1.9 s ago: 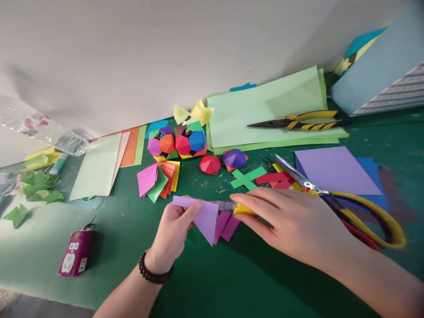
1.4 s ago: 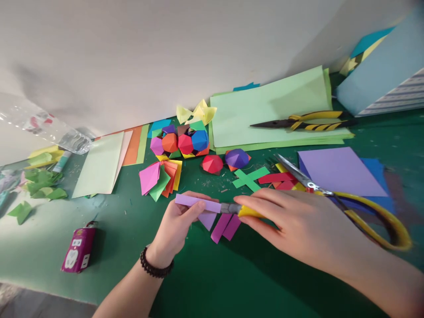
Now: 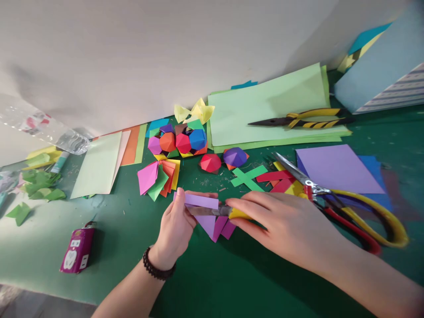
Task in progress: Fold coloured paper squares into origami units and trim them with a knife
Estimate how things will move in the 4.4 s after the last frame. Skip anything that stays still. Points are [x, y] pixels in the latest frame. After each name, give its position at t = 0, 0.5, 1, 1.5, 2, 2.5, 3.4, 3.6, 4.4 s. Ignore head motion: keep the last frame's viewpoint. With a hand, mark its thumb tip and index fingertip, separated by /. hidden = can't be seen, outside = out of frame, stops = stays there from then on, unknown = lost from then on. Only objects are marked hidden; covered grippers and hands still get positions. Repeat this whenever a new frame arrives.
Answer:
yellow utility knife: [241, 214] [245, 206] [239, 210] [247, 205] [246, 207] [244, 207] [247, 206] [240, 211] [243, 207]
light purple paper square: [205, 215] [210, 211] [210, 216] [204, 217] [206, 219] [210, 220] [211, 224] [215, 228] [219, 230]
left hand: [188, 186]/[210, 197] [204, 198]/[208, 201] [205, 201]/[206, 206] [206, 200]/[205, 206] [200, 198]/[205, 202] [200, 197]/[211, 206] [204, 199]/[211, 213] [208, 202]/[215, 216] [210, 203]/[215, 221]
right hand: [238, 212]/[232, 203] [238, 207]/[235, 197] [237, 210]/[233, 201] [244, 205]/[241, 196] [241, 208]/[237, 199] [240, 209]/[235, 198] [245, 209]/[235, 196] [242, 212]/[228, 199] [243, 208]/[232, 197]

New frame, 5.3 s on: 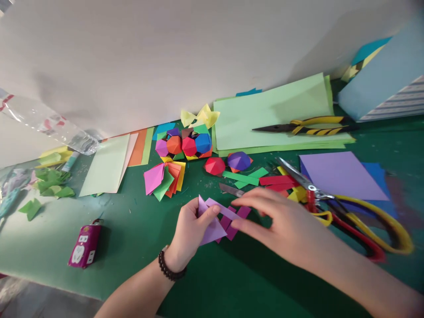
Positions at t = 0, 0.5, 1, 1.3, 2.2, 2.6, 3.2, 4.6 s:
light purple paper square: [211, 226] [212, 230] [229, 229] [232, 229] [148, 179] stops
light purple paper sheet: [339, 175] [339, 175] [339, 175] [339, 175] [339, 175] [333, 165] [225, 200] [229, 208]
light purple paper strip: [224, 210] [237, 188] stops
left hand: [220, 203]/[211, 214] [214, 202]/[217, 207] [215, 213]/[222, 198] [216, 209]/[212, 193] [149, 170]/[146, 162] [182, 188]/[187, 180] [218, 203]/[220, 206] [244, 231]/[233, 219]
right hand: [237, 210]/[239, 205] [220, 238]/[226, 241] [240, 213]/[249, 228] [242, 203]/[252, 218] [300, 171]/[288, 169] [335, 167]/[355, 150] [256, 191]/[239, 174] [239, 205]/[244, 192]

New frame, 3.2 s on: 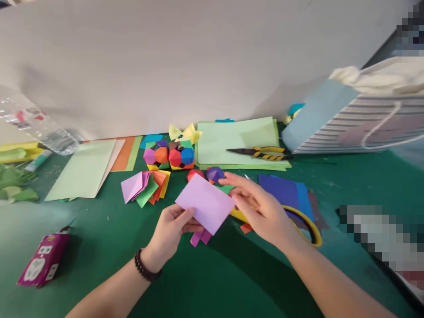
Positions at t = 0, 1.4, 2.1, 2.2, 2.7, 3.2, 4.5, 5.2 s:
light purple paper sheet: [205, 203] [208, 208] [208, 215] [208, 215] [205, 221] [205, 221] [202, 215] [203, 216]
left hand: [199, 207]/[200, 211] [218, 232]/[210, 224] [211, 222]/[214, 223] [212, 223]/[215, 223] [211, 224]/[215, 228] [211, 224]/[212, 234] [202, 220]/[199, 231] [202, 218]/[198, 230]
right hand: [228, 198]/[216, 184] [215, 209]/[220, 199] [214, 208]/[221, 203] [214, 209]/[220, 201] [212, 214]/[218, 206] [212, 213]/[217, 207] [210, 211]/[210, 207] [216, 203]/[219, 211]

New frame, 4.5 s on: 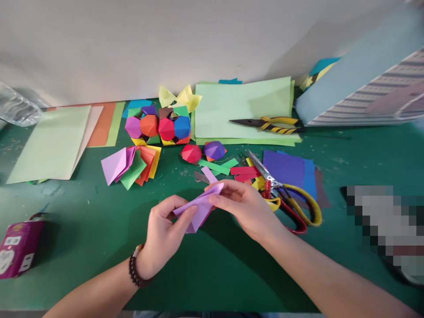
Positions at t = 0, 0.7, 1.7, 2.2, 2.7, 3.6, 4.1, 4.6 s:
light purple paper sheet: [199, 208] [199, 211] [196, 206] [193, 206] [189, 203] [195, 207] [198, 198] [197, 199]
left hand: [196, 206]/[192, 218] [196, 204]/[191, 216] [194, 202]/[188, 215] [191, 200]/[184, 215] [185, 195]/[179, 208] [191, 200]/[181, 215] [213, 224]/[206, 223] [210, 224]/[203, 230]
right hand: [207, 198]/[207, 191] [215, 188]/[217, 196] [195, 215]/[198, 220] [189, 224]/[200, 237] [190, 223]/[202, 238] [195, 214]/[207, 223] [202, 207]/[215, 216] [216, 188]/[219, 196]

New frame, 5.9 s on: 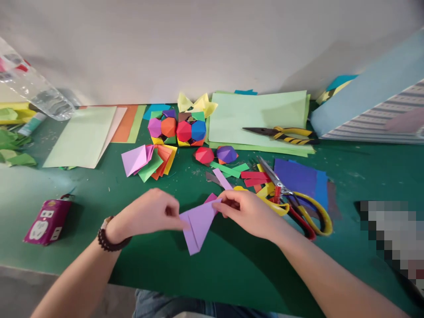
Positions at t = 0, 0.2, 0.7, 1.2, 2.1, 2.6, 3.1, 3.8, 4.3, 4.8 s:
light purple paper sheet: [199, 223] [199, 220] [201, 221] [200, 222] [203, 216] [215, 185] [247, 192] [251, 199] [237, 183] [245, 197]
left hand: [193, 231]/[180, 227] [197, 222]/[201, 219] [195, 223]/[202, 224] [198, 225]/[204, 227] [190, 232]/[201, 226] [206, 187]/[209, 194] [230, 182]/[229, 196] [225, 183]/[235, 192] [223, 180]/[223, 184] [230, 185]/[228, 193]
right hand: [213, 203]/[219, 212] [212, 200]/[215, 201] [214, 199]/[220, 204] [210, 218]/[215, 227] [211, 215]/[209, 206] [215, 194]/[210, 181] [233, 182]/[229, 176] [238, 185]/[233, 187] [235, 192]/[223, 175] [234, 185]/[236, 192]

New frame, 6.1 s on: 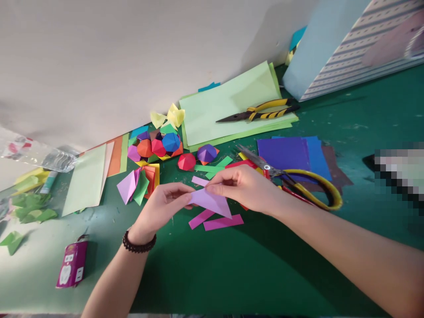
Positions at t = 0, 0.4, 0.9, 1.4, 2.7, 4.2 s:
yellow utility knife: [272, 193] [272, 193] [272, 193] [272, 193] [221, 189] [236, 191]
light purple paper sheet: [213, 202] [212, 205] [212, 210] [211, 216] [157, 207] [173, 211]
light purple paper strip: [201, 181] [201, 181] [201, 181] [201, 181] [175, 237] [170, 251]
left hand: [197, 196]/[201, 197] [196, 195]/[199, 197] [196, 196]/[198, 202] [193, 191]/[197, 201] [150, 195]/[157, 199] [179, 204]/[178, 204]
right hand: [205, 190]/[207, 196] [203, 191]/[215, 196] [207, 193]/[208, 198] [206, 196]/[209, 206] [204, 207]/[199, 192] [218, 199]/[203, 191]

